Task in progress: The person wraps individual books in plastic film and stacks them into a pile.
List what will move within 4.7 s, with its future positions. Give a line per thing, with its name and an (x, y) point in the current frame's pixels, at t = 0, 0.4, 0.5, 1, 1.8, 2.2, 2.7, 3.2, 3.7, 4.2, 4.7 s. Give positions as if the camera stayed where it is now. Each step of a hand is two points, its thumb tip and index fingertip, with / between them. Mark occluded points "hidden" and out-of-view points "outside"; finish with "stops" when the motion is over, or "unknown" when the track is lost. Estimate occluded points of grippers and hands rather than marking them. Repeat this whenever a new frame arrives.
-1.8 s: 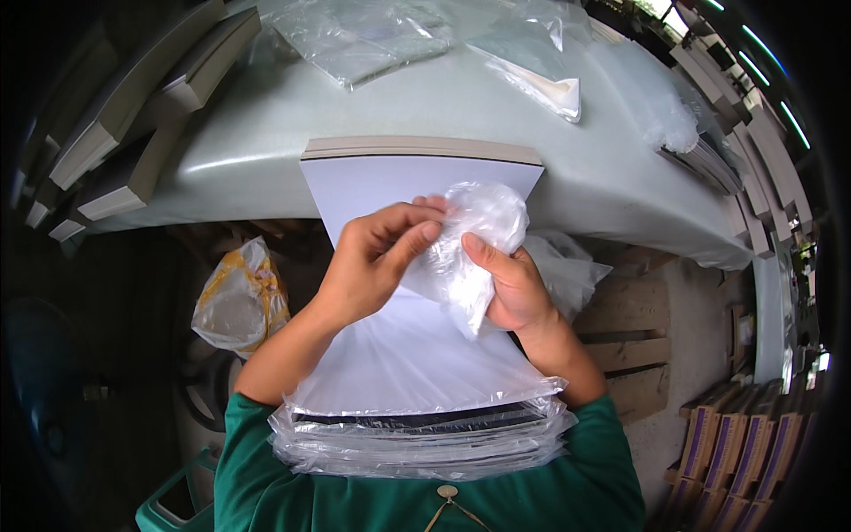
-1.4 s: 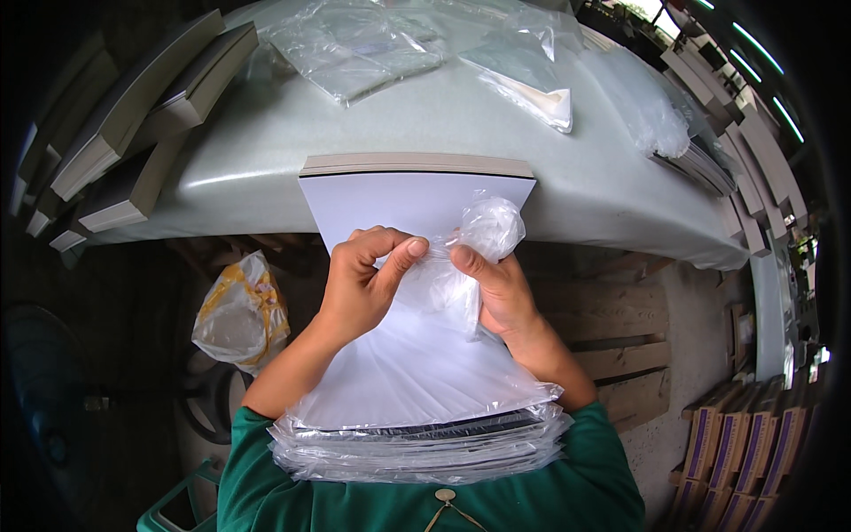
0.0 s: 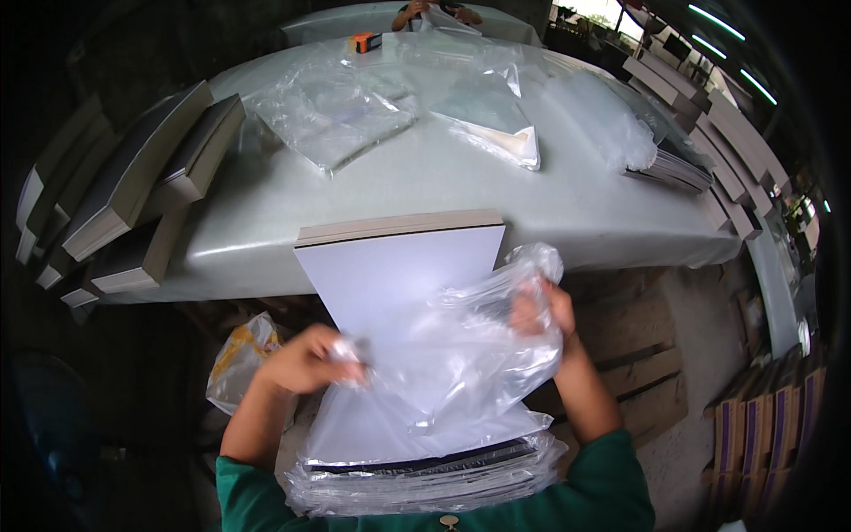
bunch of clear plastic bags: (535, 273) (556, 288) (522, 296) (533, 324) (517, 349) (480, 335) (434, 322) (407, 287) (395, 298) (401, 306) (473, 330)
black and white board: (399, 273) (399, 273) (399, 273) (397, 346) (431, 430) (425, 420) (404, 418) stops
clear plastic bag: (445, 352) (451, 356) (406, 345) (396, 346) (431, 425) (425, 420) (404, 418) stops
clear plastic bag: hidden hidden hidden hidden hidden hidden hidden hidden hidden (378, 340) (390, 319)
left hand: (338, 367)/(351, 361) (325, 359)/(366, 358) (269, 367)/(313, 348) (308, 357)/(308, 331) (340, 393)/(351, 378) (344, 356)/(348, 353) (389, 331)/(377, 307) (368, 320)/(363, 320) (358, 316)/(361, 320) (353, 313)/(355, 316) (309, 331)/(329, 344)
right hand: (524, 293)/(502, 295) (564, 291)/(541, 279) (531, 301)/(517, 283) (516, 309)/(512, 293) (514, 367)/(505, 365) (474, 346)/(469, 344) (435, 285)/(388, 249) (390, 296)/(391, 272) (383, 307)/(383, 284) (394, 315)/(396, 307) (499, 322)/(482, 292)

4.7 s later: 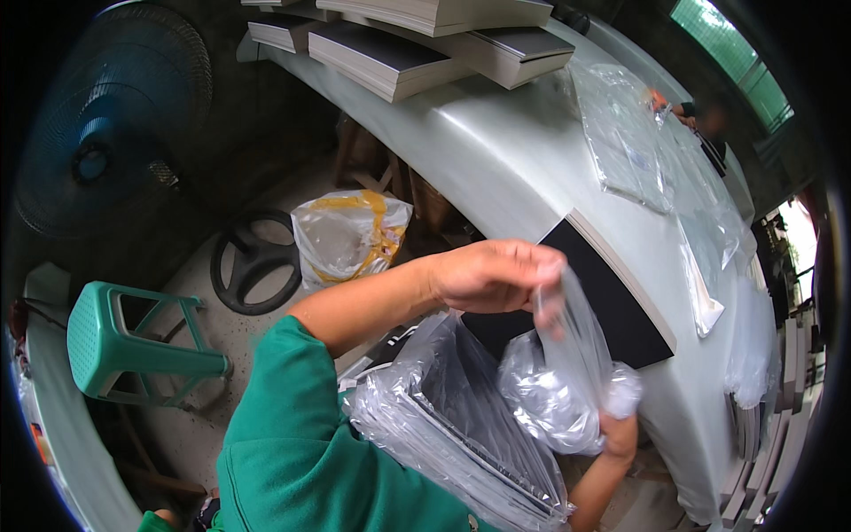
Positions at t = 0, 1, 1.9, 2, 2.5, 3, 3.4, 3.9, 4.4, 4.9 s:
bunch of clear plastic bags: (585, 396) (629, 376) (580, 403) (603, 413) (610, 345) (612, 356) (627, 361) (654, 397) (592, 414) (663, 413)
black and white board: (598, 306) (592, 319) (492, 410) stops
clear plastic bag: (572, 339) (581, 312) (489, 410) stops
clear plastic bag: hidden hidden hidden hidden hidden (620, 355) (622, 356) (587, 394) (571, 349) (616, 355)
left hand: (552, 298)/(547, 321) (502, 245)/(556, 226) (447, 315)/(445, 310) (464, 323)/(463, 317) (587, 330)/(576, 333) (588, 318)/(574, 322) (587, 328)/(574, 329) (548, 406)/(540, 408) (536, 254)/(541, 277) (516, 310)/(537, 292)
right hand: (608, 409)/(616, 378) (652, 374)/(668, 355) (577, 397)/(573, 392) (608, 405)/(600, 388) (610, 349)/(607, 327) (609, 344)/(607, 328) (624, 348)/(616, 333) (634, 398)/(642, 380) (593, 426)/(592, 400) (653, 383)/(656, 390)

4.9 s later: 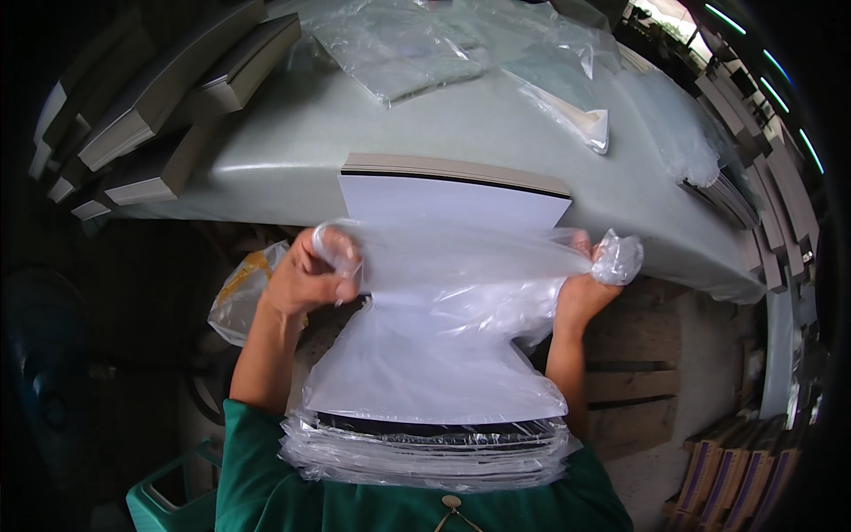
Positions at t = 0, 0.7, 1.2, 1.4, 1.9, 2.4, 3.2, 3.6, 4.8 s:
bunch of clear plastic bags: (614, 259) (522, 312) (547, 289) (510, 275) (505, 264) (503, 263) (535, 284) (566, 275) (616, 336)
black and white board: (452, 219) (429, 358) (459, 383) stops
black and white board: hidden (429, 216) (429, 216) (429, 216) (429, 216) (429, 216) (429, 216) (429, 216) (445, 345)
clear plastic bag: (459, 266) (429, 355) (459, 383) stops
clear plastic bag: hidden hidden hidden hidden (460, 281) (464, 277) (443, 267) (480, 305) (447, 345)
left hand: (346, 292)/(348, 264) (364, 297)/(367, 297) (401, 304)/(401, 295) (479, 287)/(466, 279) (451, 258)/(444, 264) (453, 264)/(449, 268) (350, 237)/(364, 255) (403, 345)/(410, 328) (340, 324)/(348, 314)
right hand: (581, 239)/(590, 243) (512, 323)/(507, 316) (571, 263)/(513, 230) (521, 262)/(474, 220) (489, 258)/(483, 244) (491, 253)/(480, 244) (537, 280)/(522, 267) (555, 270)/(535, 266) (568, 347)/(568, 327)

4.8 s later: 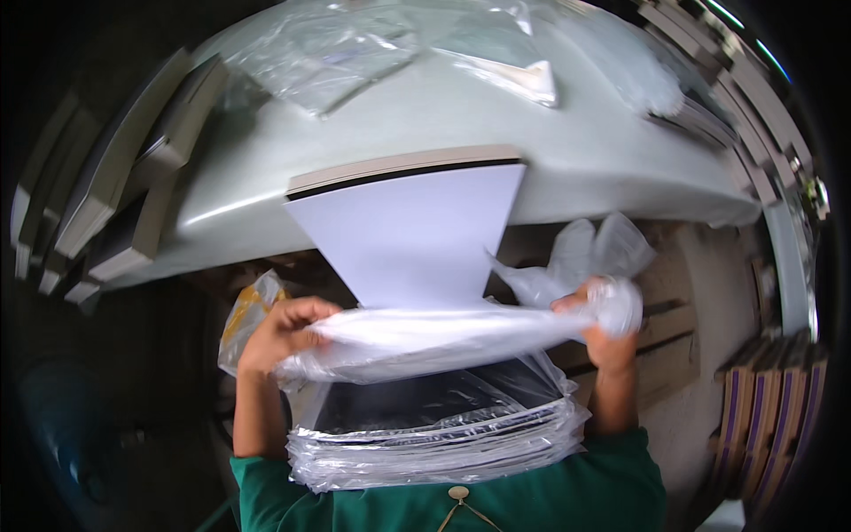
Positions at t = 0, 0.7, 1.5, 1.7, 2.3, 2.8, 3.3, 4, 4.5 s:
bunch of clear plastic bags: (609, 295) (543, 237) (468, 227) (474, 236) (564, 224) (541, 232) (611, 288) (548, 256) (486, 245)
black and white board: (432, 339) (439, 366) (439, 366) (439, 366) (439, 366) (439, 366) (439, 366) hidden hidden
black and white board: (412, 233) (412, 233) (412, 233) (412, 233) (412, 233) (412, 233) (443, 324) (446, 365) (446, 365)
clear plastic bag: (432, 339) (439, 366) (439, 366) (439, 366) (439, 366) (439, 366) (439, 366) hidden hidden
clear plastic bag: hidden hidden hidden (431, 240) (463, 274) (408, 294) (442, 324) (446, 365) (446, 365)
left hand: (326, 339)/(333, 328) (342, 311)/(345, 310) (404, 234)/(407, 246) (387, 219)/(396, 236) (377, 314)/(376, 316) (274, 340)/(314, 314) (327, 336)/(331, 335) (353, 311)/(352, 312) (450, 257)/(416, 236)
right hand: (559, 316)/(555, 296) (519, 243)/(513, 233) (456, 224)/(442, 210) (466, 234)/(450, 222) (541, 237)/(528, 235) (542, 240)/(521, 213) (565, 297)/(569, 264) (536, 252)/(515, 243) (488, 219)/(438, 205)

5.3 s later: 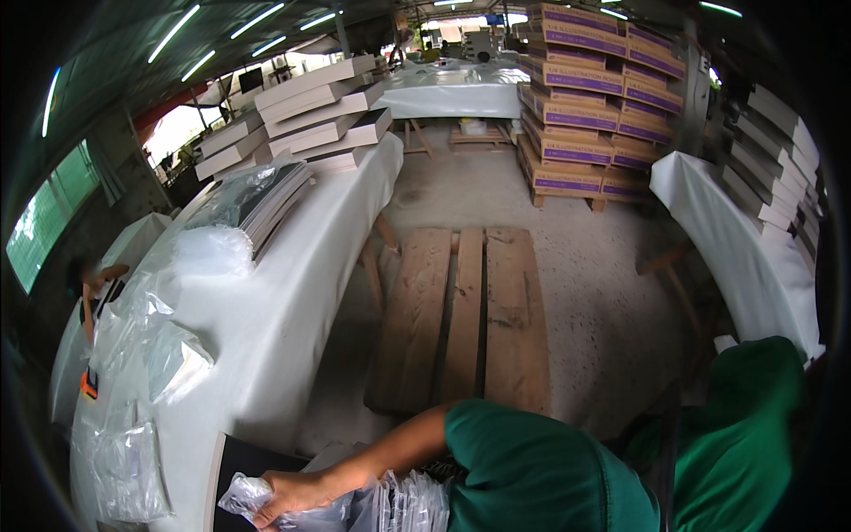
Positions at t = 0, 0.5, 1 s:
bunch of clear plastic bags: (247, 496) (248, 495) (264, 507)
left hand: outside/(265, 528) outside outside
right hand: (258, 528)/(262, 524) (256, 524)/(261, 519) outside/(275, 528)

